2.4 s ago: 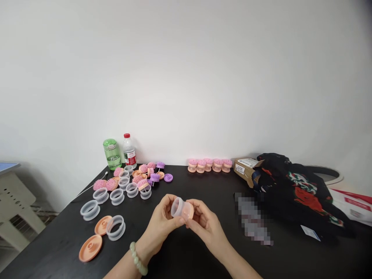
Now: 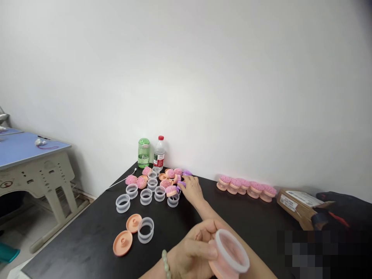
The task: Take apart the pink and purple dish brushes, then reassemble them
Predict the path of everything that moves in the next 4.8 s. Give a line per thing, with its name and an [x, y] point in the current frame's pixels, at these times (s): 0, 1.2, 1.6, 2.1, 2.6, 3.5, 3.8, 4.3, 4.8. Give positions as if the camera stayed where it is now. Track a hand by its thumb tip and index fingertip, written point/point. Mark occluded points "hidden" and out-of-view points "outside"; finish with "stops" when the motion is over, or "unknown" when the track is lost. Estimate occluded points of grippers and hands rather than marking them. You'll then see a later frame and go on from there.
clear brush body with peach cap: [229, 256] [225, 242] [224, 245] [226, 251] [224, 255] [234, 248] [234, 246] stops
pink brush head: hidden [261, 241] [255, 258] [258, 265] [255, 272] [262, 256] [262, 254] [258, 252] [257, 252]
left hand: [219, 256]/[227, 242] [242, 257]/[235, 237] [248, 265]/[238, 240] [250, 268]/[240, 245] [243, 248]/[233, 255] [247, 257]/[239, 247] [242, 252]/[231, 225] [236, 237]/[231, 235] [238, 240]/[233, 239]
right hand: [179, 183]/[178, 178] [260, 246]/[259, 222] [246, 267]/[247, 237] [248, 276]/[251, 247] [248, 273]/[248, 266] [257, 257]/[248, 243] [257, 252]/[247, 241] [251, 256]/[250, 238] [252, 254]/[251, 235]

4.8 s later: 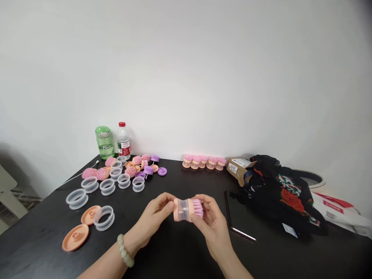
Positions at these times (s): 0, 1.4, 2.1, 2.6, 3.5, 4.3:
clear brush body with peach cap: [182, 210] hidden [178, 162] stops
pink brush head: [196, 209] hidden [179, 156] stops
purple brush head: [148, 170] [148, 170] [148, 170] [152, 180] [180, 195] [177, 200]
clear plastic ring: [138, 184] [138, 184] [138, 184] [147, 189] [165, 199] [165, 200]
left hand: [179, 204]/[180, 205] [172, 230]/[180, 201] [177, 242]/[177, 214] [140, 191]/[139, 175] [162, 207]/[165, 194] [174, 208]/[171, 194]

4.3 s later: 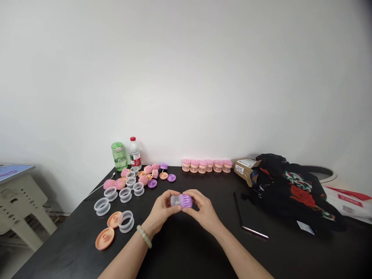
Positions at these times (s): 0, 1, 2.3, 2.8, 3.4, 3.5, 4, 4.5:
purple brush head: [187, 201] [187, 200] [187, 200] [187, 200] [187, 200] [186, 202] [184, 202] [167, 190]
clear plastic ring: [176, 201] [178, 201] [178, 200] [177, 200] [177, 201] [176, 203] [176, 209] [174, 201]
left hand: [184, 207]/[181, 196] [178, 197]/[178, 192] [175, 195]/[175, 189] [174, 192]/[176, 192] [181, 207]/[179, 194] [181, 214]/[181, 195] [189, 217]/[184, 199] [173, 198]/[170, 188]
right hand: [184, 207]/[182, 197] [183, 206]/[184, 195] [183, 205]/[185, 193] [183, 205]/[185, 193] [186, 209]/[185, 189] [186, 211]/[183, 190] [182, 186]/[182, 184] [168, 182]/[168, 178]

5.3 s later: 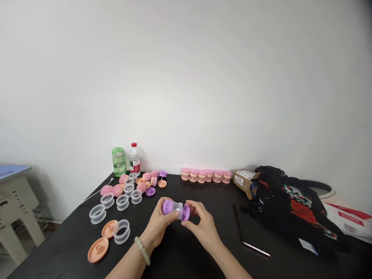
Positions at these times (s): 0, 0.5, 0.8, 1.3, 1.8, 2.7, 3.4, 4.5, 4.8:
purple brush head: [168, 207] [170, 209] [169, 211] [170, 212] [178, 222] [179, 218] [177, 208] [178, 170] [178, 170]
clear plastic ring: [178, 210] [179, 212] [178, 214] [178, 217] [188, 222] [190, 220] [176, 219] [177, 175] [177, 175]
purple round cap: [186, 212] [185, 215] [184, 215] [185, 217] [193, 223] [194, 222] [176, 223] hidden hidden
left hand: [181, 212]/[173, 203] [184, 213]/[176, 209] [184, 211]/[176, 211] [185, 213]/[177, 214] [189, 227]/[188, 215] [188, 228]/[186, 211] [170, 221]/[173, 197] [173, 213]/[169, 196] [175, 216]/[171, 197]
right hand: [185, 221]/[185, 203] [182, 220]/[183, 206] [183, 220]/[182, 204] [185, 224]/[182, 207] [188, 204]/[185, 225] [189, 205]/[187, 223] [181, 220]/[178, 203] [169, 182]/[170, 177] [165, 180]/[163, 173]

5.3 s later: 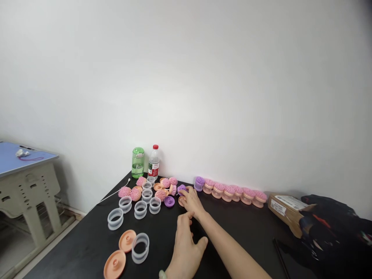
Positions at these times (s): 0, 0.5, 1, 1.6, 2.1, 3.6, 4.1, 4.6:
purple brush head: [181, 189] [182, 208] [182, 210] [232, 231] [224, 240] [228, 260] [231, 245] [231, 243]
clear plastic ring: [155, 205] [157, 206] [160, 207] [198, 227] [208, 238] [210, 257] [212, 238] [214, 239]
small peach round cap: [182, 201] [192, 234] stops
left hand: [201, 240]/[195, 214] [172, 207]/[169, 193] [157, 211]/[165, 211] [200, 236]/[203, 236] [215, 255]/[210, 232] [220, 237]/[218, 251] [221, 243]/[213, 226] [224, 254]/[214, 225]
right hand: [182, 198]/[179, 194] [192, 224]/[185, 214] [184, 219]/[177, 205] [235, 235]/[228, 219] [226, 244]/[218, 230] [229, 264]/[220, 244] [229, 245]/[220, 233] [228, 240]/[221, 233]

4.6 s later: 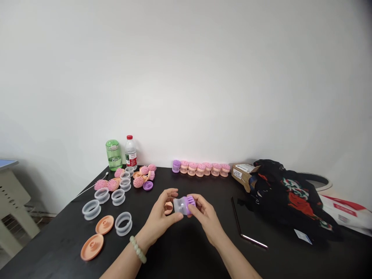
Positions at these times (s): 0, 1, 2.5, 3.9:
purple brush head: [190, 205] [124, 179] [170, 204] [173, 205]
clear plastic ring: [180, 206] [132, 183] [180, 208] [181, 208]
purple round cap: [148, 185] [148, 185] [186, 209] [189, 210]
left hand: [183, 213]/[179, 195] [135, 178]/[124, 176] [182, 209]/[175, 203] [183, 208]/[179, 205]
right hand: [188, 203]/[185, 200] [163, 206]/[160, 198] [187, 217]/[183, 199] [188, 222]/[188, 196]

